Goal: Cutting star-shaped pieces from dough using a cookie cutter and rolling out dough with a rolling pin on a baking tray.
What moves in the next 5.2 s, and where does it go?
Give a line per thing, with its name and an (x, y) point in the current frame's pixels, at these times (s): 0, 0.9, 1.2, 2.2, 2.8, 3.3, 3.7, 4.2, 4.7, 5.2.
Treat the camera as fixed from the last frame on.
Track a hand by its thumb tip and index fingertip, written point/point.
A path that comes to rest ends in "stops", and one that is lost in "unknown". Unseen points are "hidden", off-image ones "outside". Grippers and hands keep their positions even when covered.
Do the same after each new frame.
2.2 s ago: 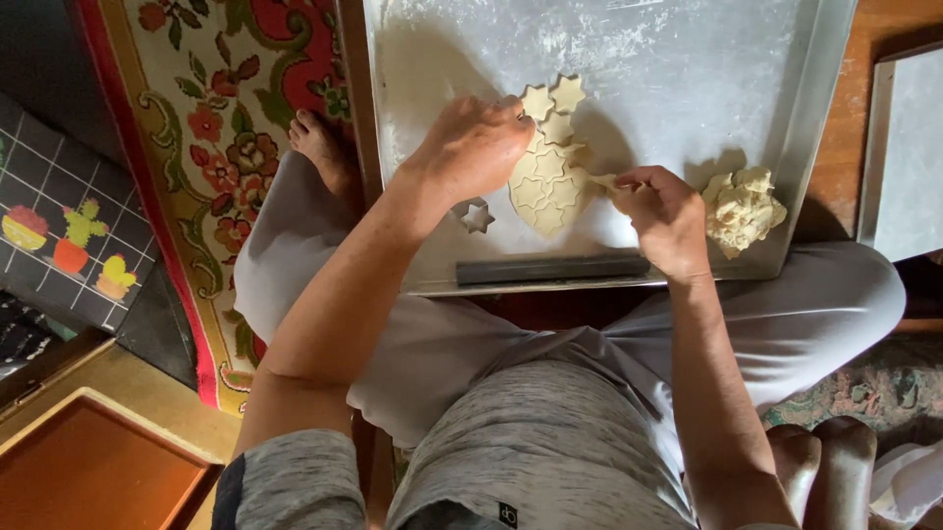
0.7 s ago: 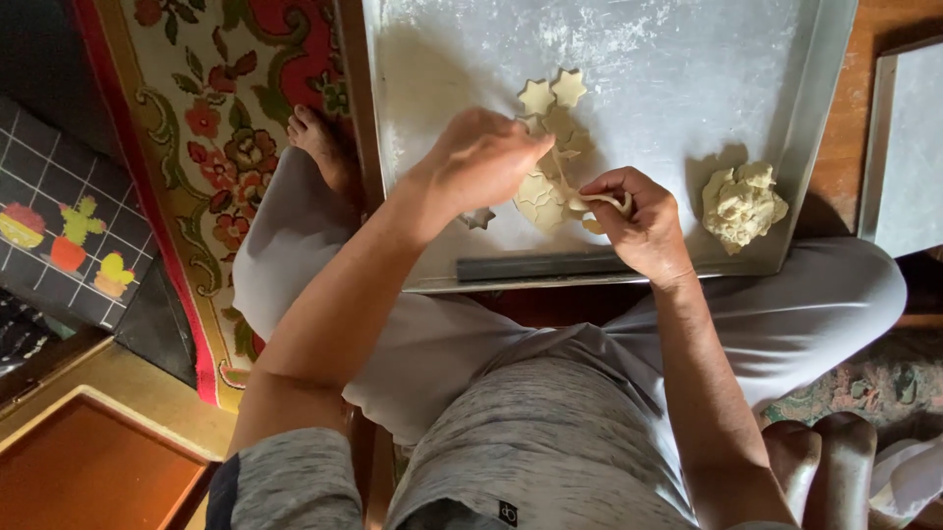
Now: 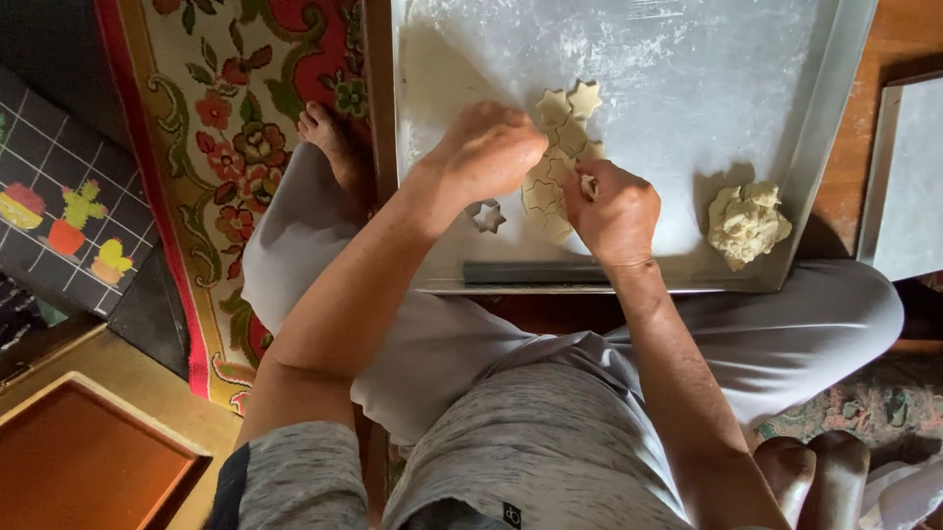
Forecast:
leftover dough scrap: (584, 185) (589, 219) (582, 212) (596, 226) (603, 253) (649, 270) hidden hidden hidden hidden
left hand: (509, 158)/(504, 170) (509, 173)/(506, 186) (518, 193)/(514, 198) (566, 214)/(548, 215) (552, 196)/(529, 203) (613, 210)/(581, 214) (638, 210)/(674, 212) (714, 394)/(753, 345) (746, 200)/(695, 249) (791, 377)/(765, 294)
right hand: (575, 172)/(579, 171) (585, 220)/(582, 219) (588, 212)/(590, 219) (564, 238)/(582, 185) (604, 269)/(607, 261) (703, 269)/(678, 280) (667, 282)/(664, 239) (767, 246)/(718, 262) (752, 300)/(647, 255) (755, 281)/(719, 269)

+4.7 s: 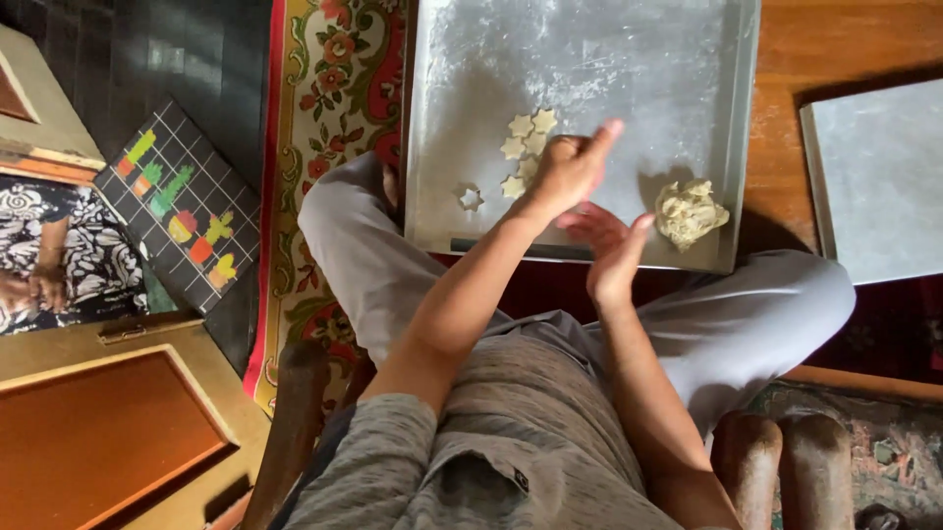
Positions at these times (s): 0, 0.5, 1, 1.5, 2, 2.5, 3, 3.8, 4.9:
leftover dough scrap: hidden hidden (638, 225) (621, 228) (607, 222) (604, 223) stops
star-shaped dough piece: (520, 125) (520, 125) (520, 125) (520, 125) (520, 125) (520, 125) (520, 125) (525, 121) (479, 7)
left hand: (617, 124)/(604, 182) (631, 215)/(650, 200) (547, 228)/(555, 209) (518, 127)/(531, 107) (521, 131)/(517, 122) (499, 123)/(513, 122) (515, 119)/(523, 108) (516, 111)/(523, 113) (473, 5)/outside
right hand: (655, 220)/(579, 201) (647, 197)/(625, 197) (676, 191)/(642, 205) (638, 198)/(618, 201) (619, 193)/(602, 198) (613, 193)/(598, 200) (608, 190)/(591, 198) stops

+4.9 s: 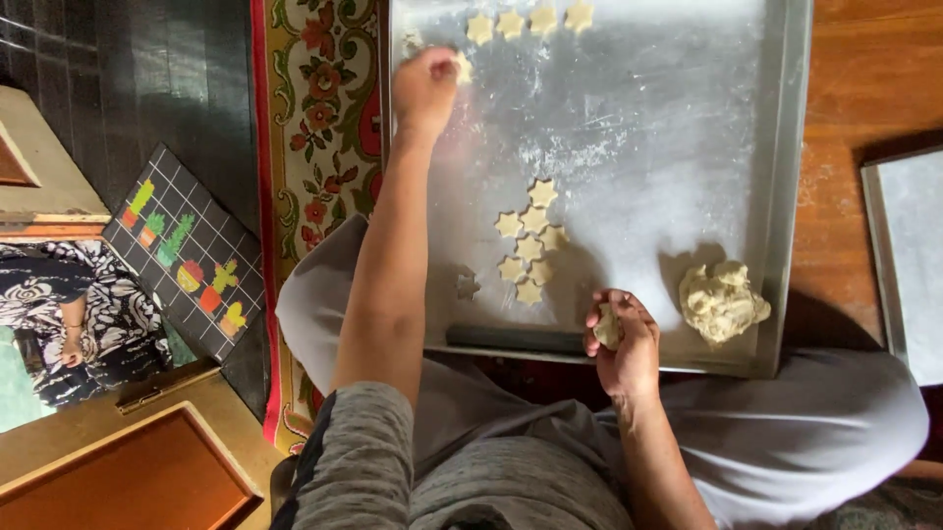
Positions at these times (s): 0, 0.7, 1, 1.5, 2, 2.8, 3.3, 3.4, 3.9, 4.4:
leftover dough scrap: (607, 327) (606, 327) (604, 324) (602, 325) (598, 327) (598, 327) (588, 326) stops
star-shaped dough piece: (460, 68) (455, 29) (455, 26) stops
star-shaped dough piece: (542, 193) (542, 193) (542, 193) (547, 189) (564, 167) (616, 5) stops
left hand: (452, 68)/(459, 59) (437, 37)/(449, 5) (500, 142)/(514, 152) (529, 196)/(538, 180) (555, 163)/(566, 158) outside/(587, 14) (523, 220)/(528, 196) (525, 230)/(534, 201) (534, 220)/(533, 209) (536, 212)/(535, 207)
right hand: (616, 299)/(596, 300) (612, 299)/(597, 303) (609, 297)/(599, 300) (610, 297)/(596, 297) (607, 297)/(593, 295) (598, 300)/(588, 306) (592, 295)/(580, 300) stops

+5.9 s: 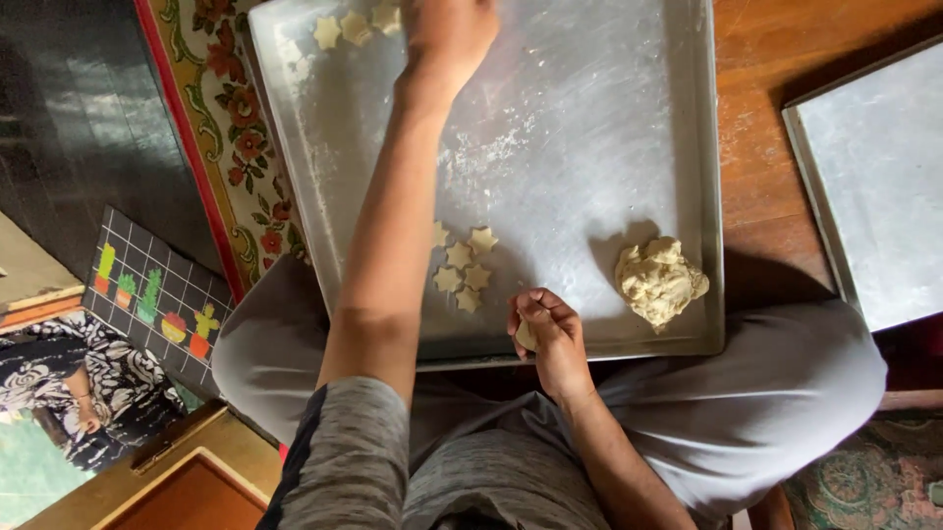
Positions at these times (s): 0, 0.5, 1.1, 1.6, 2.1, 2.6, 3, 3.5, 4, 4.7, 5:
leftover dough scrap: (526, 333) (470, 295) (311, 197) (297, 200) (293, 197) (299, 182) (280, 187) (272, 199) (272, 202) (279, 203) (283, 198)
star-shaped dough piece: (482, 238) (482, 238) (482, 238) (481, 236) (553, 71) outside hidden hidden hidden hidden hidden
star-shaped dough piece: (439, 234) (439, 234) (439, 234) (439, 234) (439, 234) (439, 234) (439, 234) (439, 234) (439, 234) (438, 231) (449, 195)
right hand: (528, 301)/(510, 306) (524, 309)/(504, 260) (476, 255)/(463, 227) (474, 244)/(479, 237) (548, 75)/(547, 67) outside (510, 103)/(502, 113) (410, 244)/(403, 235) (419, 248)/(411, 231) (420, 235)/(413, 235) (440, 189)/(436, 184)

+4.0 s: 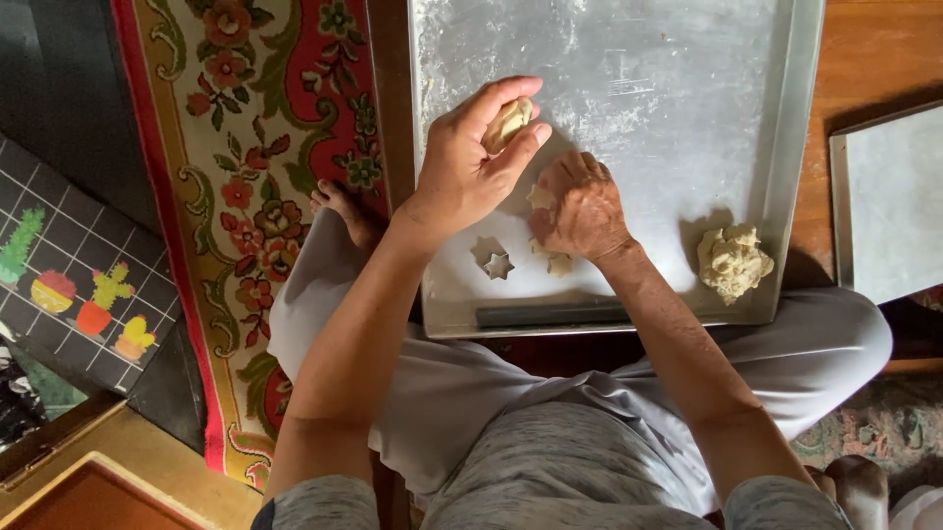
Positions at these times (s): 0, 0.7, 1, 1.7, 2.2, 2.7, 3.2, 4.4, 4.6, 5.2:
leftover dough scrap: (507, 124) (513, 127) (518, 122) (524, 122) (529, 128) (517, 122) (502, 133) (511, 140) stops
star-shaped dough piece: (538, 196) (548, 199) (582, 163) outside outside hidden hidden hidden hidden hidden
star-shaped dough piece: (559, 222) (559, 222) (559, 222) (559, 222) (559, 222) (559, 222) (559, 222) (559, 226) (562, 227) (672, 101)
left hand: (543, 132)/(539, 87) (551, 135)/(547, 91) (551, 131)/(547, 87) (552, 130)/(551, 90) (555, 136)/(556, 101) (547, 131)/(540, 94) (535, 140)/(529, 103) (541, 149)/(537, 109) stops
right hand: (545, 212)/(545, 192) (545, 199)/(539, 198) (596, 153)/(590, 148) outside outside (598, 193)/(589, 180) (571, 236)/(553, 209) (559, 221)/(558, 220) (562, 220)/(561, 222) (678, 106)/(685, 95)

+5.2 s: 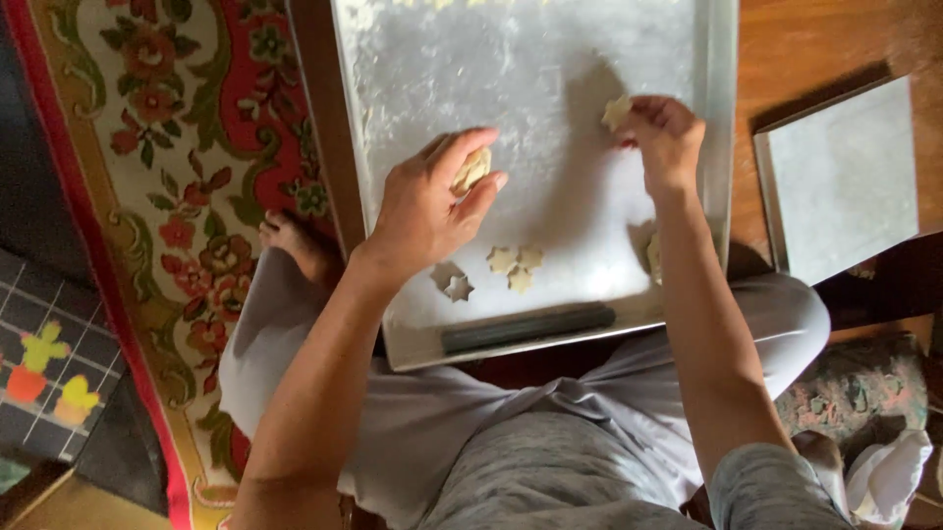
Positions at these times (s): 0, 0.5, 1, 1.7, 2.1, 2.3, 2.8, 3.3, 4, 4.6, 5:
leftover dough scrap: (471, 168) (477, 168) (478, 176) (470, 176) (472, 177) (474, 178) (477, 180) (476, 183) (482, 190) stops
star-shaped dough piece: (617, 112) (671, 23) (663, 30) (663, 30) (663, 30) (663, 30) (663, 30) (663, 30) (663, 30) (667, 16) (668, 17)
star-shaped dough piece: (529, 258) (529, 258) (529, 258) (529, 258) (529, 258) (529, 258) (536, 258) (613, 76) (629, 26) stops
left hand: (497, 177)/(493, 139) (500, 177)/(497, 137) (498, 183)/(495, 143) (493, 185)/(487, 143) (494, 185)/(488, 144) (495, 186)/(489, 146) (498, 187)/(492, 147) (497, 191)/(492, 151) (495, 198)/(495, 161) stops
right hand: (624, 114)/(629, 103) (683, 33)/(684, 12) (690, 40)/(685, 24) (538, 265)/(530, 242) (542, 270)/(536, 248) (539, 273)/(537, 250) (533, 257)/(534, 254) (619, 80)/(618, 72) (648, 65)/(641, 53) (611, 46)/(638, 36) (629, 36)/(633, 32)

